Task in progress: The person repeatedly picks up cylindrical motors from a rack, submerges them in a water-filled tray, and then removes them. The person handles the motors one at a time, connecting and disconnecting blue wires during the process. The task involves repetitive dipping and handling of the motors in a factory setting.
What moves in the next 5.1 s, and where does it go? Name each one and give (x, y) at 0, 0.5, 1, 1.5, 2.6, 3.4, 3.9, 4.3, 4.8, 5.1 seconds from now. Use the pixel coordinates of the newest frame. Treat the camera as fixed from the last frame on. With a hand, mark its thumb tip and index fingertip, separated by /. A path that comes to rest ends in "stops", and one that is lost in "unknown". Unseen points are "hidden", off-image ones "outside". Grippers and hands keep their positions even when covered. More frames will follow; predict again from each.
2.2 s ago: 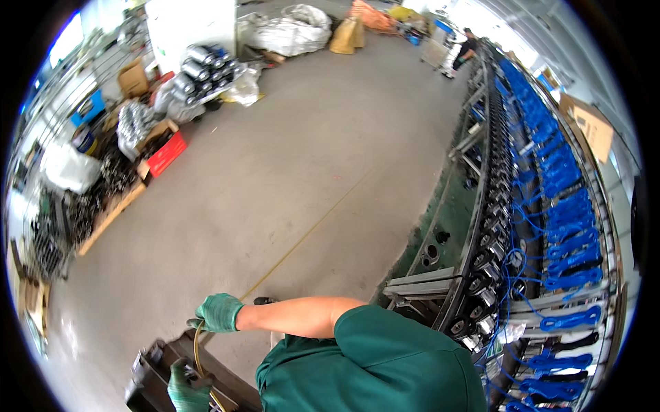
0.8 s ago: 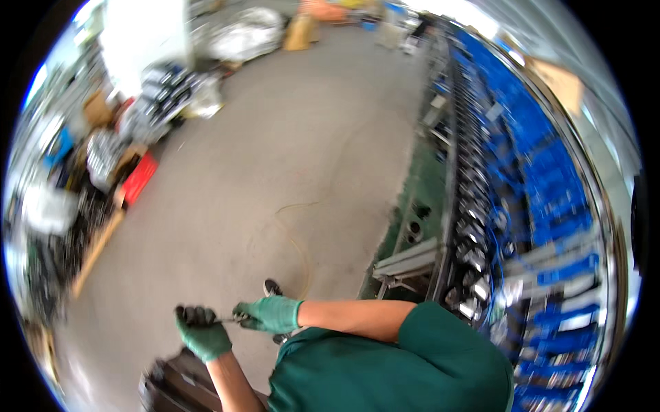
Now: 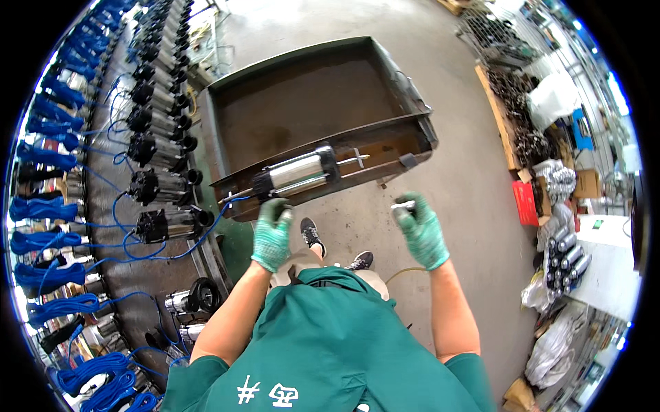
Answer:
steel and black pump motor with blue cable: (296, 173) (300, 174) (299, 179) (299, 175) (269, 168) (301, 176) (301, 176) (300, 176) (295, 169) (295, 169)
yellow air hose with metal nozzle: (405, 207) (399, 188) (383, 185) (394, 167) (222, 218) (211, 229) (213, 229) (213, 227) (287, 160) (434, 144)
left hand: (291, 214)/(289, 202) (275, 203)/(255, 172) (291, 206)/(274, 169) (296, 201)/(276, 159) (216, 203)/(229, 206) (227, 198)/(232, 207) (230, 200)/(233, 208) (221, 201)/(226, 204) (287, 143)/(286, 138) (282, 185)/(285, 180)
right hand: (398, 212)/(397, 200) (389, 150)/(386, 152) (369, 155)/(368, 158) (388, 147)/(381, 139) (263, 191)/(243, 169) (325, 153)/(323, 149) (324, 153)/(320, 148) (320, 156)/(317, 149) (313, 203)/(315, 186) (434, 168)/(439, 165)

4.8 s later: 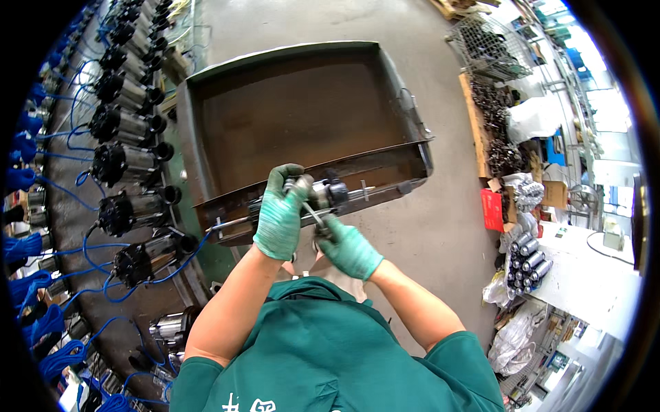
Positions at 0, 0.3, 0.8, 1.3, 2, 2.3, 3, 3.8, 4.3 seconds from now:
steel and black pump motor with blue cable: (304, 201) (304, 201) (304, 201) (296, 203) (309, 126) (303, 129) (281, 134) (288, 135) (290, 135)
yellow air hose with metal nozzle: (313, 214) (432, 178) (428, 164) (426, 151) stops
metal T-handle valve stem: (225, 225) (225, 225) (225, 225) (225, 225) (247, 138) (256, 142) (238, 152) stops
left hand: (305, 182)/(300, 172) (287, 221)/(289, 212) (220, 257)/(210, 250) (220, 247)/(210, 239) (222, 224)/(215, 224) (236, 171)/(228, 177) (230, 168)/(228, 175) (225, 168)/(220, 178) (224, 169)/(219, 178)
right hand: (320, 240)/(321, 221) (428, 198)/(432, 194) (421, 182)/(427, 175) (335, 194)/(330, 186) (368, 115)/(368, 109) (338, 119)/(336, 106) (314, 126)/(313, 116) (383, 123)/(390, 128) (382, 125)/(389, 131)

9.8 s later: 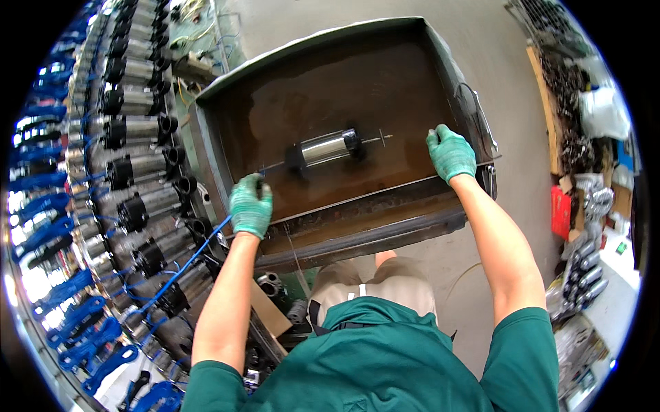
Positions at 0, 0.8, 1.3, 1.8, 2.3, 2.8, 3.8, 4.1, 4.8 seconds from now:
steel and black pump motor with blue cable: (324, 149) (342, 147) (336, 154) (338, 157) (333, 157) (294, 182) (326, 233) (328, 242) (332, 239)
metal T-handle valve stem: (269, 167) hidden hidden hidden hidden (220, 206) (255, 263) (257, 264) (274, 246)
metal T-handle valve stem: (379, 138) (372, 142) (364, 153) (365, 159) (361, 162) (350, 180) (398, 213) (399, 229) hidden
left hand: (265, 187)/(259, 177) (342, 139)/(329, 137) (325, 155)/(314, 155) (324, 160)/(314, 162) (315, 166)/(302, 169) (307, 195)/(284, 205) (379, 250)/(365, 247) (249, 271)/(238, 265) (269, 262)/(263, 248)
right hand: (432, 131)/(439, 137) (427, 132)/(429, 136) (425, 132)/(429, 136) (426, 132)/(430, 136) (427, 132)/(433, 136) (369, 177)/(373, 170) (405, 213)/(401, 211) (398, 216)/(400, 197) (351, 222)/(353, 214)

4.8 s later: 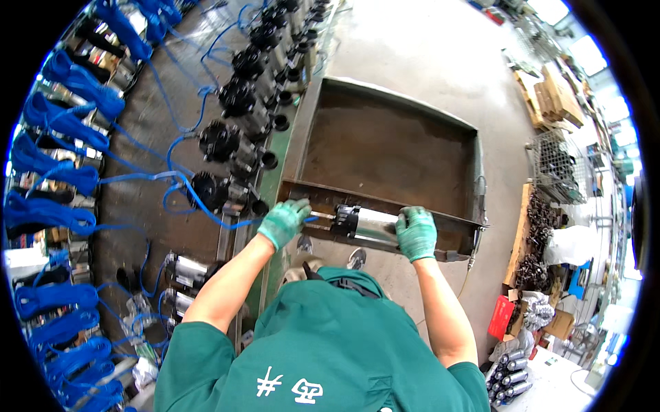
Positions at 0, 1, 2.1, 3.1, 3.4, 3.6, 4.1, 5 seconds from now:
metal T-handle valve stem: (315, 214) (310, 213) (307, 211) (305, 211) (309, 213) (308, 212) (313, 215) (299, 193)
left hand: (300, 226)/(308, 210) (304, 222)/(306, 208) (306, 202)/(303, 214) (305, 201)/(300, 215) (298, 222)/(305, 208) (304, 217)/(302, 209) (304, 217)/(308, 208) (328, 227)/(328, 202)
right hand: (402, 217)/(404, 212) (400, 216)/(403, 216) (398, 215)/(401, 216) (398, 215)/(401, 216) (397, 217)/(401, 217) (399, 216)/(402, 216) (403, 215)/(405, 215) (426, 205)/(425, 203)

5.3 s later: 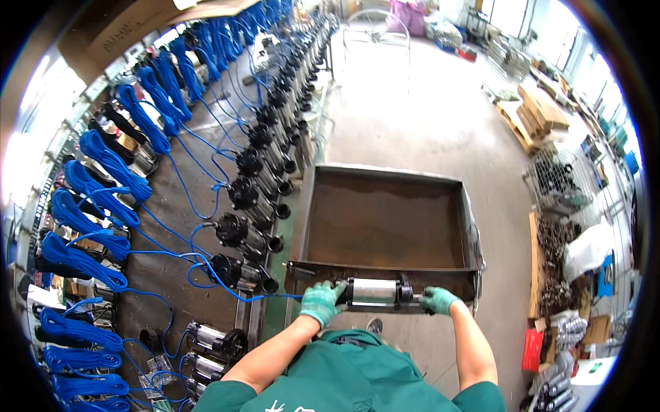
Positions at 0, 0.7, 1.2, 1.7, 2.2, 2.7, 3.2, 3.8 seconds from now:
steel and black pump motor with blue cable: (373, 293) (370, 289) (374, 289) (375, 289) (374, 289) (365, 289) (364, 289) (416, 289)
metal T-handle valve stem: (419, 298) (417, 295) (421, 293) (422, 292) (421, 294) (414, 294) (420, 293) (469, 296)
left hand: (344, 307)/(344, 283) (345, 305)/(342, 280) (347, 306)/(343, 280) (346, 306)/(344, 281) (307, 298)/(296, 281) (287, 306)/(287, 292) (291, 304)/(286, 300) (362, 298)/(354, 302)
right hand: (417, 298)/(421, 299) (419, 287)/(420, 300) (426, 288)/(420, 287) (423, 294)/(426, 293) (429, 287)/(420, 291) (419, 301)/(414, 298) (425, 291)/(422, 284) (472, 292)/(475, 289)

